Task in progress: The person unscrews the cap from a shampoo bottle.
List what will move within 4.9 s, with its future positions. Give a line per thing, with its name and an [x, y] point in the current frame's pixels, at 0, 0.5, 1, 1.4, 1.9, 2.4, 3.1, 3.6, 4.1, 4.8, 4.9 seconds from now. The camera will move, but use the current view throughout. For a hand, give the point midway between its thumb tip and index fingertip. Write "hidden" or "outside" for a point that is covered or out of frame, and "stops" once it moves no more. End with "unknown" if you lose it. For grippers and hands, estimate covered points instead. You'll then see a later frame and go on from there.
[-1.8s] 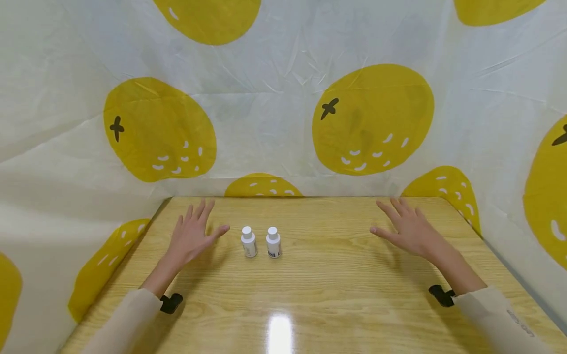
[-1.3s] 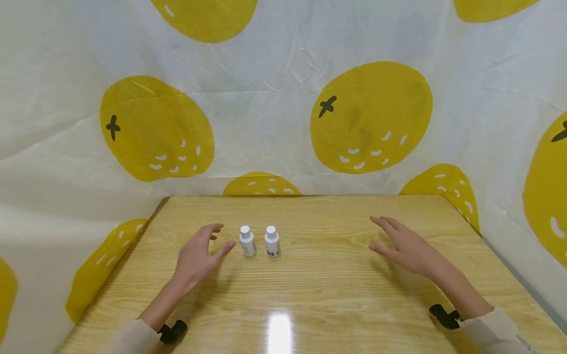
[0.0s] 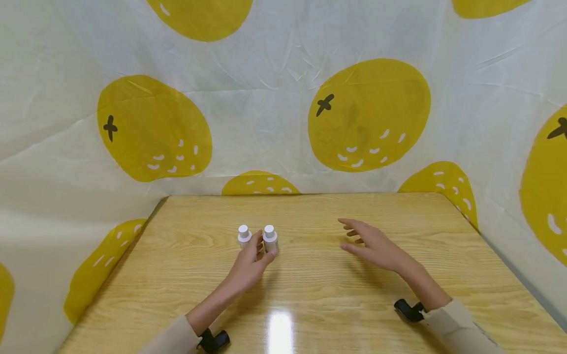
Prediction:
small white shampoo bottle with dark label: [270, 242] [271, 241] [279, 239] [287, 236] [293, 234] [294, 234] [297, 237] stops
left hand: [273, 240] [278, 239] [288, 238] [297, 232] [303, 231] [307, 233] [310, 237] [311, 239] stops
right hand: [346, 233] [339, 233] [330, 230] [323, 226] [312, 223] [309, 230] stops

